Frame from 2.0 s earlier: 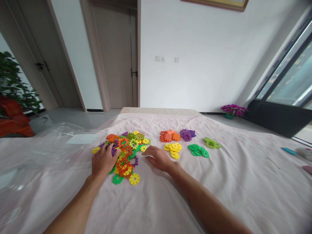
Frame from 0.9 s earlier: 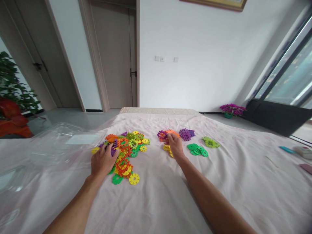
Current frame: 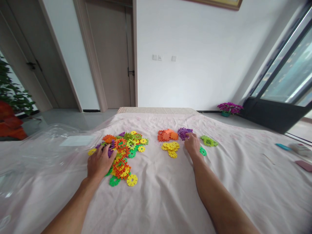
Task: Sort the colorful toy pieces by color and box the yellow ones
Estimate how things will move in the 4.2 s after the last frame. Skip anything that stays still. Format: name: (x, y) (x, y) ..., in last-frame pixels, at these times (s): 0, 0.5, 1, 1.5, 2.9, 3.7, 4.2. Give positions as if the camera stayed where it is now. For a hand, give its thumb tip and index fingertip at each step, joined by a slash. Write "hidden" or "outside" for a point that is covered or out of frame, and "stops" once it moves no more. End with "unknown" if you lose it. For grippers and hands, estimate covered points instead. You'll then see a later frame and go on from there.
yellow round gear piece: (132, 180) (132, 180) (132, 180) (138, 165) (163, 147) (163, 147) hidden
right hand: (188, 139)/(185, 134) (163, 141)/(158, 140) (132, 183)/(133, 172) (139, 164)/(139, 163) (142, 155)/(142, 154) (171, 141)/(168, 141) (156, 149)/(152, 148)

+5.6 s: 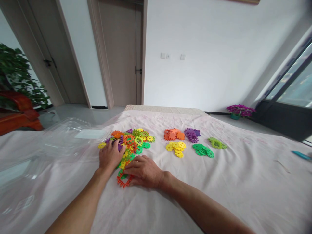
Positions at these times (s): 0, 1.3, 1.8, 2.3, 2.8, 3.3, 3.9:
orange square frame piece: (124, 180) (174, 134) (172, 134) (172, 134) (172, 134) hidden hidden
yellow round gear piece: (132, 166) (132, 166) (132, 166) (132, 168) (144, 155) hidden hidden
right hand: (128, 186)/(123, 175) (180, 137)/(179, 134) (164, 140)/(162, 139) (132, 176)/(130, 166) (146, 154)/(143, 153) (172, 145)/(169, 145) (138, 179)/(134, 169)

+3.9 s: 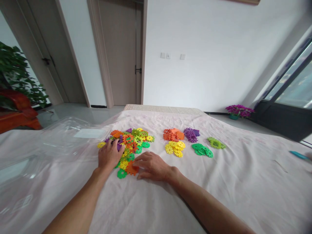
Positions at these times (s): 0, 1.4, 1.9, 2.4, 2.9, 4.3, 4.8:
solid orange square piece: (132, 168) (177, 133) (176, 131) (176, 131) (176, 131) hidden hidden
right hand: (137, 179)/(133, 169) (183, 135)/(181, 133) (177, 135)/(175, 140) (171, 137)/(169, 136) (136, 175)/(134, 164) (198, 141)/(194, 139) (190, 138)/(189, 141)

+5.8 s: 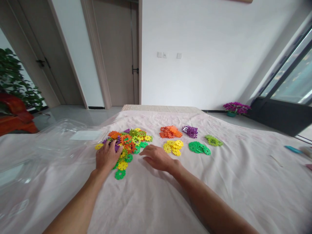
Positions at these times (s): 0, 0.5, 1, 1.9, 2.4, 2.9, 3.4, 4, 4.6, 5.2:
yellow round gear piece: (123, 165) (123, 165) (127, 173) (181, 137) (177, 142) hidden hidden hidden hidden hidden
green round gear piece: (144, 144) (144, 144) (144, 144) (144, 144) (144, 144) (144, 144) (146, 151) (179, 135) hidden hidden
right hand: (145, 159)/(140, 156) (131, 173)/(131, 170) (127, 179)/(128, 172) (184, 135)/(181, 134) (180, 139)/(179, 140) (152, 149)/(150, 143) (146, 154)/(144, 151) (181, 133)/(178, 132) (192, 134)/(189, 133) (143, 158)/(139, 152)

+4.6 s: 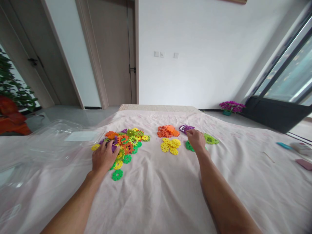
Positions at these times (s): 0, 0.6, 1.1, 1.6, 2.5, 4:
green round gear piece: (134, 150) (134, 150) (139, 155) (146, 148) hidden hidden
green round gear piece: (127, 159) (127, 159) (127, 159) (127, 159) (127, 159) (142, 151)
right hand: (189, 133)/(186, 132) (140, 158)/(137, 152) (138, 159)/(139, 155) (148, 147)/(145, 147) (181, 134)/(178, 133) (145, 149)/(143, 151)

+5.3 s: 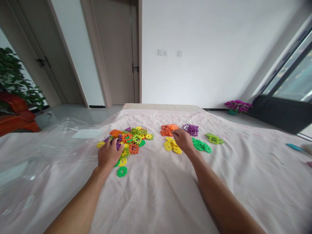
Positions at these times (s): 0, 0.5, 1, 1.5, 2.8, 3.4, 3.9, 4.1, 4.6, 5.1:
green round gear piece: (122, 172) (122, 172) (123, 173) (125, 177) hidden hidden hidden hidden hidden hidden
orange square frame piece: (134, 149) (134, 149) (134, 149) (134, 149) (134, 149) (142, 150) (146, 152) (155, 148) (155, 139) (171, 127)
lime green square frame piece: hidden hidden hidden hidden (135, 157) (135, 157) (135, 157) (146, 152) (151, 143) (152, 143)
left hand: (121, 144)/(117, 139) (121, 144)/(117, 139) (121, 144)/(117, 139) (122, 144)/(117, 139) (120, 139)/(117, 134) (122, 138)/(122, 138) (115, 142)/(117, 139) (115, 142)/(117, 140) (116, 142)/(119, 140) (117, 143)/(120, 141)
right hand: (175, 134)/(171, 133) (133, 176)/(127, 170) (129, 178)/(129, 173) (124, 186)/(128, 174) (169, 139)/(163, 137) (143, 155)/(142, 146) (148, 153)/(147, 149) (156, 147)/(155, 147) (157, 138)/(156, 138) (173, 127)/(173, 124)

